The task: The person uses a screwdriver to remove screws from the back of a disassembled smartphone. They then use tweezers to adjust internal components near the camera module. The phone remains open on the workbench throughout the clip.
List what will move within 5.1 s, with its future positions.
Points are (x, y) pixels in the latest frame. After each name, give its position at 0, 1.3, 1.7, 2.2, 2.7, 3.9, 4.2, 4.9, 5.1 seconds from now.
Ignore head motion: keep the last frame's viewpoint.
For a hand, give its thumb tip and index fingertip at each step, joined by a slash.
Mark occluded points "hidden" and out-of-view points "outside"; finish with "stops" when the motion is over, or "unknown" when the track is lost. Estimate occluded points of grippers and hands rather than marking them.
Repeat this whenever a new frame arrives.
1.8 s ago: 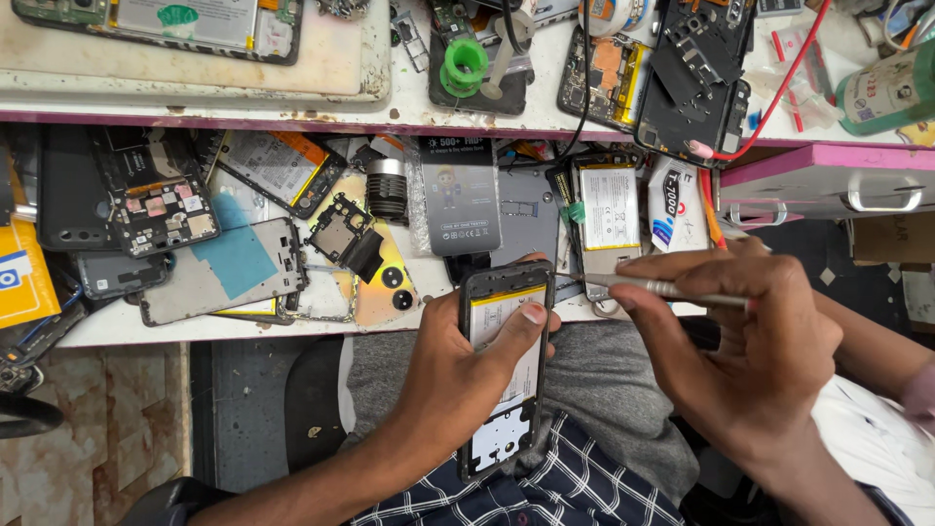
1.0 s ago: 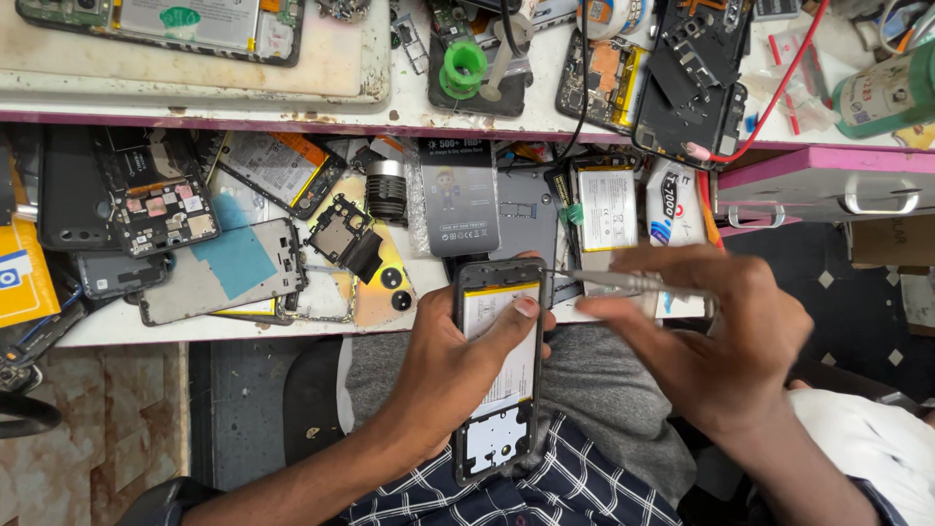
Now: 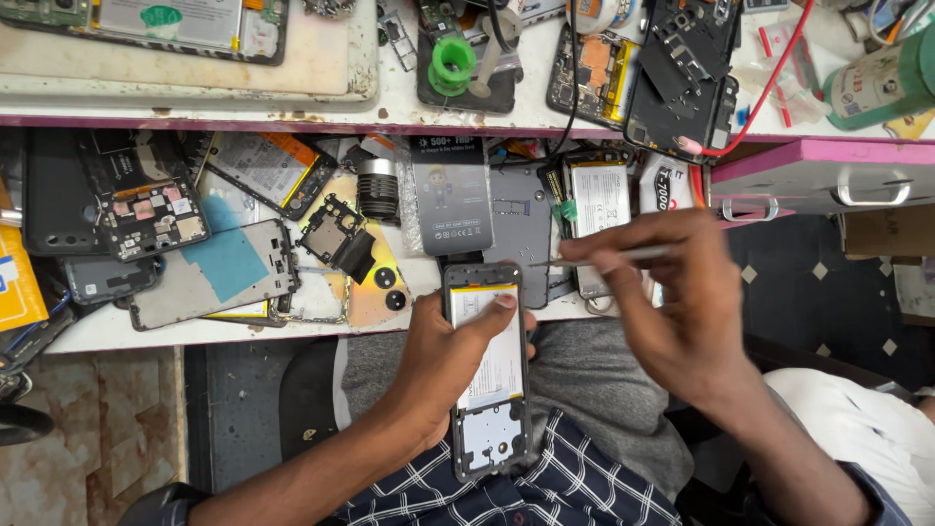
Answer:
silver precision screwdriver with red cap: (614, 257) (547, 261) (556, 263) (570, 265) (545, 291) (558, 294) (562, 295) (573, 290) (574, 289)
left hand: (512, 296)/(521, 297) (494, 301)/(506, 303) (498, 301)/(508, 303) (497, 298)/(508, 302) (514, 307)/(526, 312) (516, 316)/(529, 312) (517, 318)/(528, 309) (522, 324)/(533, 314) (524, 325)/(536, 315)
right hand: (604, 257)/(633, 234) (539, 269)/(544, 252) (537, 268)/(552, 270) (536, 264)/(535, 268) (522, 294)/(521, 286) (522, 292)/(512, 280) (522, 286)/(517, 275) (528, 292)/(525, 286) (530, 290)/(525, 287)

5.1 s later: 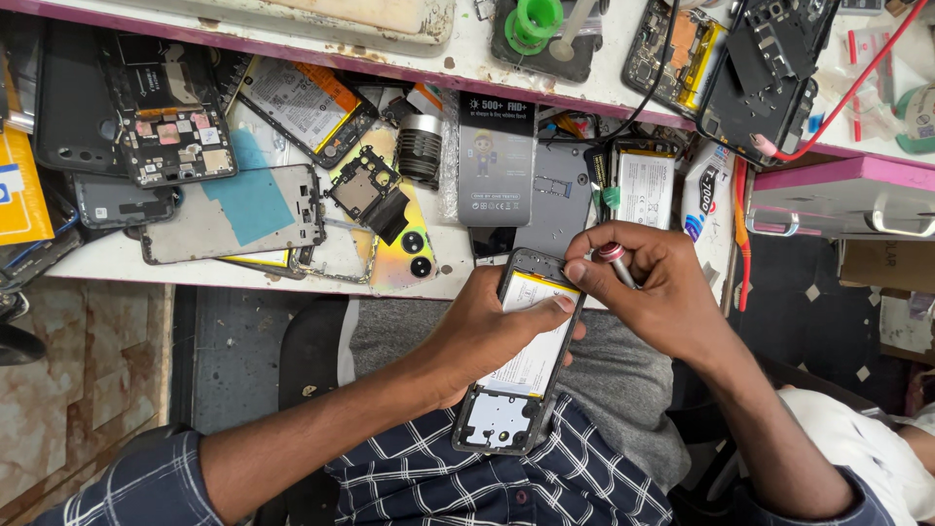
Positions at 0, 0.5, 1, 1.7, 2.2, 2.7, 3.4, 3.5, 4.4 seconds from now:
silver precision screwdriver with red cap: (622, 272) (621, 267) (618, 288) (618, 286) (623, 290) (617, 289) (631, 282) (632, 283) (648, 284)
left hand: (572, 302)/(580, 294) (569, 304)/(575, 295) (566, 301)/(576, 298) (574, 309)/(584, 305) (576, 315)/(586, 312) stops
right hand: (575, 267)/(569, 264) (575, 264)/(570, 265) (580, 287)/(576, 266) (586, 287)/(591, 274) (587, 282)/(581, 265) (582, 282)/(576, 267) (577, 285)/(577, 259) (576, 289)/(571, 271) (598, 295)/(591, 277)

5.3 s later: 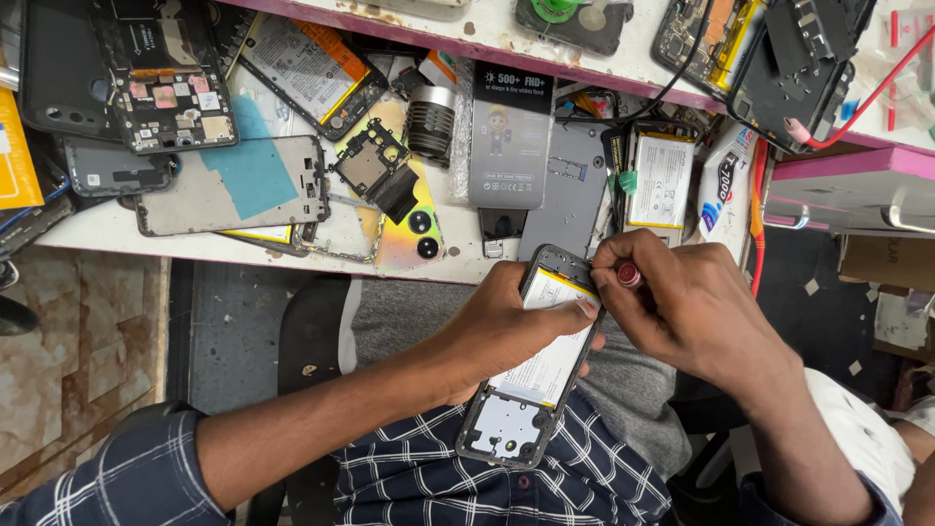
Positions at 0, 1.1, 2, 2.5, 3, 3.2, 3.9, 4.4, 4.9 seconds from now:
silver precision screwdriver with red cap: (636, 282) (654, 302) (632, 301) (675, 275) (729, 256) (776, 255) (726, 282) (735, 282) (724, 287)
left hand: (592, 311)/(598, 309) (594, 308)/(603, 305) (591, 324)/(592, 321) (591, 322)/(588, 317) (597, 290)/(605, 297) (593, 287)/(601, 294) (596, 288)/(607, 294) (594, 281)/(606, 290) (598, 280)/(604, 286)
right hand: (603, 282)/(612, 263) (607, 284)/(602, 259) (601, 292)/(602, 268) (609, 282)/(600, 261) (765, 190)/(748, 184) (749, 249)/(846, 219) (679, 274)/(788, 261) (696, 275)/(800, 265) (670, 283)/(774, 272)

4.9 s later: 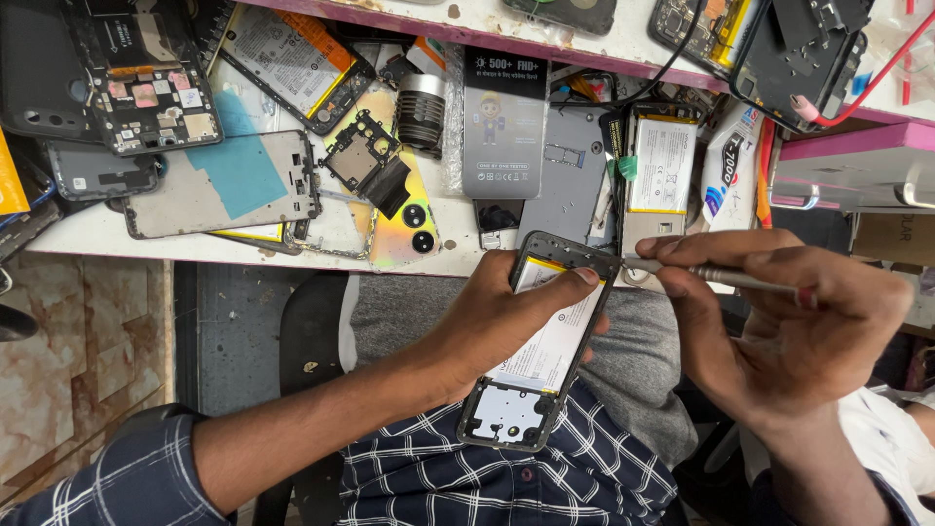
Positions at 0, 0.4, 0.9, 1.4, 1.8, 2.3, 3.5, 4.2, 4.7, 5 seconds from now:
opened smartphone with exposed battery: (538, 340) (533, 340) (534, 342) (535, 341) (537, 350) (542, 353) (533, 357) (533, 360) (531, 365) (539, 375)
silver precision screwdriver with red cap: (723, 278) (706, 288) (696, 272) (700, 289) (711, 271) (716, 282) (671, 277) (670, 269) (677, 262) (795, 225)
left hand: (594, 272)/(601, 278) (591, 273)/(599, 285) (593, 278)/(600, 294) (593, 272)/(599, 288) (591, 281)/(602, 291) (599, 287)/(608, 301) (588, 292)/(597, 304) (591, 296)/(593, 310) (591, 300)/(586, 310) (606, 315)/(599, 332)
right hand: (668, 274)/(775, 261) (649, 296)/(659, 268) (627, 305)/(738, 247) (658, 295)/(675, 298) (663, 272)/(735, 238) (672, 277)/(758, 261) (624, 286)/(697, 244) (631, 279)/(689, 245) (632, 256)/(713, 235) (770, 166)/(785, 164)

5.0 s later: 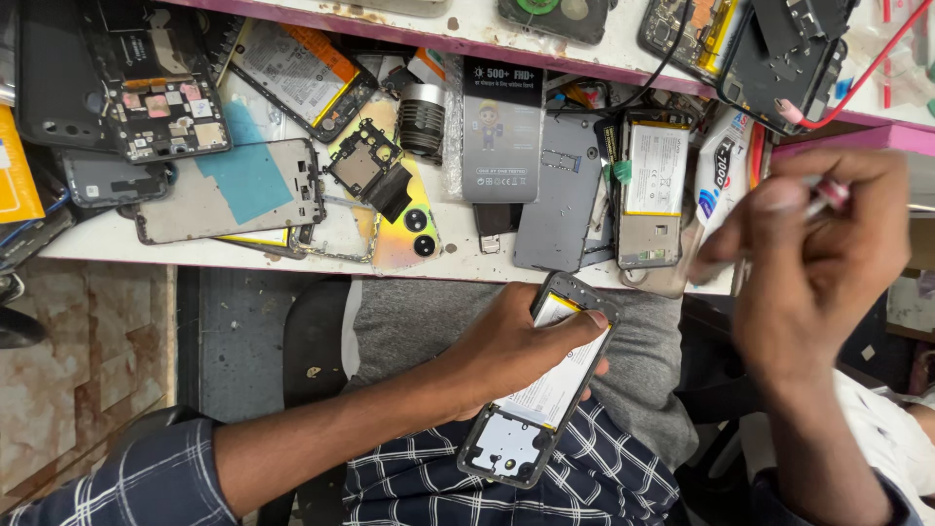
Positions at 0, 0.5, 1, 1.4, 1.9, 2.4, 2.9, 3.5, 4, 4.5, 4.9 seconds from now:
opened smartphone with exposed battery: (539, 380) (530, 390) (531, 388) (528, 372) (528, 362) (524, 357) (523, 356) (536, 359) stops
silver precision screwdriver with red cap: (782, 231) (594, 215) (622, 235) (647, 254) (602, 290) (623, 288) (630, 287) (649, 269) (738, 259) (717, 279) (715, 282)
left hand: (604, 321)/(598, 337) (595, 337)/(589, 331) (596, 335)/(586, 335) (585, 323)/(586, 328) (573, 321)/(584, 312) (566, 320)/(569, 332) (572, 323)/(563, 338) (589, 328)/(600, 324) (579, 286)/(599, 298) stops
right hand: (756, 175)/(770, 173) (584, 224)/(585, 206) (572, 215)/(583, 211) (609, 257)/(599, 248) (590, 297)/(577, 276) (589, 290)/(579, 273) (585, 292)/(582, 276) (596, 286)/(598, 277) (709, 250)/(790, 213) (671, 279)/(765, 252) (674, 278)/(771, 251)

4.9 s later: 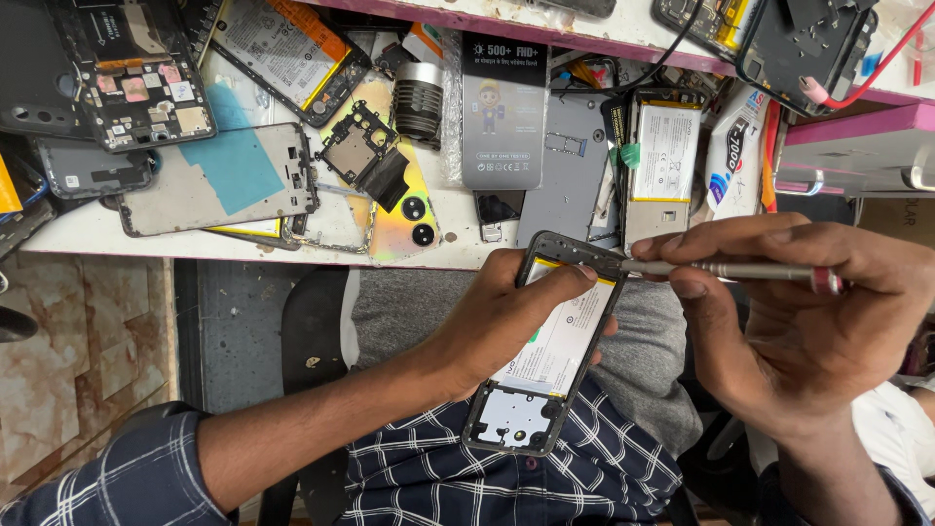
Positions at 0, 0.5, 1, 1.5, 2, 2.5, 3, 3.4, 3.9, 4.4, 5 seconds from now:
silver precision screwdriver with red cap: (735, 270) (714, 302) (710, 310) (697, 287) (700, 300) (737, 305) (722, 297) (700, 301) (685, 289) (690, 283) (775, 207)
left hand: (586, 271)/(605, 290) (585, 280)/(608, 287) (585, 280)/(596, 304) (585, 274)/(592, 304) (585, 279)/(605, 290) (596, 284)/(595, 317) (584, 272)/(598, 307) (582, 267)/(598, 292) (579, 264)/(587, 301) (579, 283)/(588, 304) (568, 299)/(583, 298)
right hand: (689, 266)/(800, 237) (684, 311)/(673, 301) (653, 302)/(684, 270) (651, 311)/(744, 266) (671, 304)/(715, 291) (676, 282)/(789, 288) (671, 296)/(783, 280) (667, 299)/(740, 303) (629, 320)/(726, 284) (645, 280)/(732, 268) (719, 187)/(736, 173)

